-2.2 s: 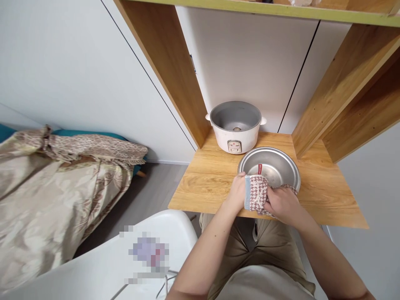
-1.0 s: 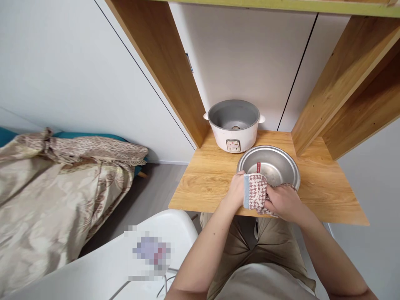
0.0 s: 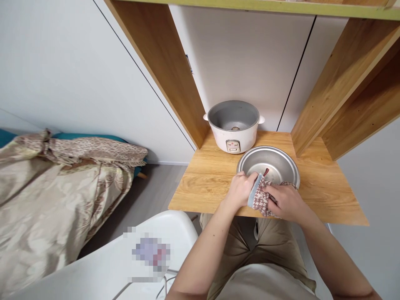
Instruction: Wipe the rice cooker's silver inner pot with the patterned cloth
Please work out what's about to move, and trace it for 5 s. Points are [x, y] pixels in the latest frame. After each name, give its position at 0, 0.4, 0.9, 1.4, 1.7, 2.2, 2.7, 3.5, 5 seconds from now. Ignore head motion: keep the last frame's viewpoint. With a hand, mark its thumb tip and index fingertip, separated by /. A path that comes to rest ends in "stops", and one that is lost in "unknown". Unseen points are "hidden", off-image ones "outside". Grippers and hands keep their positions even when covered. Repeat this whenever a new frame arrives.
right hand: [268, 198]/[263, 193] [258, 203]/[265, 194] [262, 205]/[268, 197] [259, 203]/[267, 198] [264, 204]/[272, 198] [263, 203]/[270, 198] [262, 202]/[268, 197] [264, 203]/[270, 197] [258, 198]/[265, 196]

